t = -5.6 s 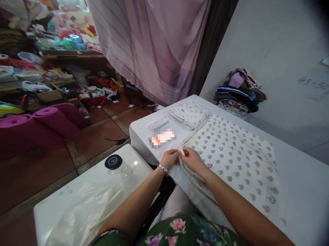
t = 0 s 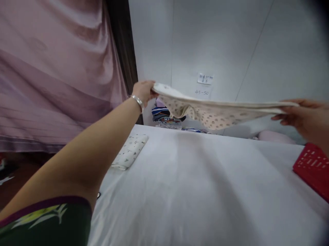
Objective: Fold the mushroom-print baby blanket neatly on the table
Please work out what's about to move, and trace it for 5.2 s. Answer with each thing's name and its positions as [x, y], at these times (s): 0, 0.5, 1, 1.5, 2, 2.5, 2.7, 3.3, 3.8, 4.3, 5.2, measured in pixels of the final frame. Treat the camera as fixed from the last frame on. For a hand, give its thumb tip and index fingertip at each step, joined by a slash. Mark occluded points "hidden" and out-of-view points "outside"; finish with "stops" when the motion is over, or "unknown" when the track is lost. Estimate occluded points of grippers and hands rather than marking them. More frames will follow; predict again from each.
cream mushroom-print baby blanket: [211, 113] [203, 177] [205, 188] [207, 187] [206, 186] [207, 189] [207, 190] [208, 187] stops
right hand: [282, 107]/[274, 108] [275, 242]/[268, 237] outside outside outside outside outside outside outside outside outside

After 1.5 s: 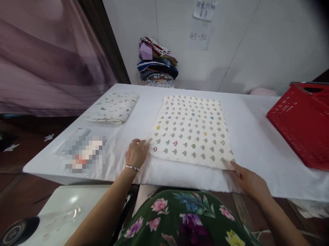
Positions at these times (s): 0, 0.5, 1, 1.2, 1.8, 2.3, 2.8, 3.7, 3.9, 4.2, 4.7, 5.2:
left hand: [149, 146]/[148, 143] [173, 158]/[174, 155] [173, 155]/[174, 155] [172, 156]/[175, 156] [171, 158]/[174, 157] [168, 152]/[175, 149] [168, 148]/[172, 147] [172, 155]/[173, 154] [172, 152]/[174, 151] [173, 150]/[175, 149] [173, 134]/[176, 132] [172, 153]/[173, 153]
right hand: [231, 171]/[230, 163] [213, 164]/[208, 161] [213, 164]/[209, 161] [214, 166]/[209, 164] [215, 168]/[209, 164] [218, 164]/[209, 158] [217, 163]/[208, 157] [212, 162]/[206, 158] [212, 162]/[206, 160] [211, 161]/[208, 161] [218, 145]/[213, 143] [211, 161]/[207, 161]

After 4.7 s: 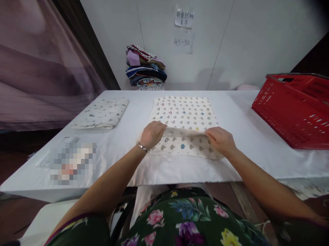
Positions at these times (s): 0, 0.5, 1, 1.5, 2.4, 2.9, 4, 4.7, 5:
cream mushroom-print baby blanket: [183, 123] [182, 123] [182, 123] [182, 123] [181, 123] [182, 123] [182, 124] [181, 122] [184, 105]
left hand: [164, 131]/[167, 129] [165, 151]/[167, 151] [166, 153]/[166, 153] [165, 149]/[166, 149] [154, 134]/[159, 132] [157, 148]/[161, 147] [153, 152]/[162, 148] [147, 147]/[154, 147] [146, 93]/[150, 93]
right hand: [208, 137]/[204, 135] [205, 154]/[201, 155] [206, 157]/[199, 154] [209, 154]/[200, 149] [215, 137]/[210, 135] [213, 148]/[208, 146] [213, 156]/[207, 152] [225, 155]/[212, 147] [228, 94]/[221, 91]

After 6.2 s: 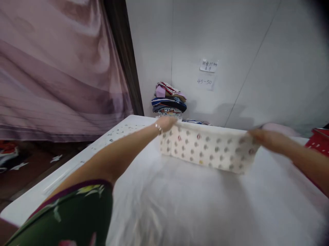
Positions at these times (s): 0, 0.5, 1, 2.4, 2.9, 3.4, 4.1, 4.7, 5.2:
cream mushroom-print baby blanket: [207, 148] [216, 115] [201, 160] [204, 167] [200, 167] [201, 166] [200, 164] stops
left hand: [170, 124]/[174, 123] [168, 100]/[175, 98] [156, 188]/[165, 185] [151, 183]/[147, 177] [151, 178]/[151, 175] [160, 167]/[157, 168] [179, 183]/[179, 173] [188, 186]/[189, 179] [188, 180]/[190, 177]
right hand: [265, 125]/[259, 129] [293, 128]/[277, 120] [267, 226]/[252, 212] [219, 217]/[215, 199] [232, 203]/[229, 190] unknown

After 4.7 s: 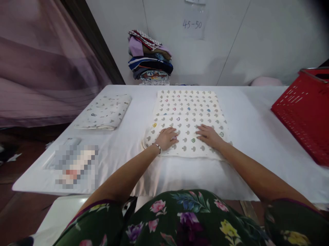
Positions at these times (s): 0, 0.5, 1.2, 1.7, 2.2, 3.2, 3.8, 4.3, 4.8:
left hand: [177, 141]/[178, 136] [177, 137]/[178, 134] [175, 152]/[175, 153] [177, 157]/[179, 154] [179, 153]/[178, 154] [179, 155]/[178, 156] [181, 157]/[179, 155] [178, 152]/[178, 153] [178, 152]/[178, 154]
right hand: [198, 138]/[195, 133] [198, 134]/[195, 131] [204, 155]/[201, 154] [204, 157]/[201, 158] [204, 156]/[202, 157] [202, 159]/[198, 155] [204, 153]/[200, 154] [202, 157]/[197, 154] [202, 153]/[197, 151]

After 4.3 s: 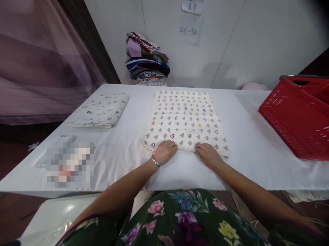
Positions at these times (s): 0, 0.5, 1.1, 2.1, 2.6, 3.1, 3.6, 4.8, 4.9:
left hand: [177, 148]/[176, 149] [176, 148]/[176, 150] [177, 145]/[177, 146] [180, 154]/[179, 152] [178, 152]/[179, 153] [178, 152]/[179, 153] [178, 148]/[178, 149] [186, 150]/[187, 147] [185, 150]/[187, 147]

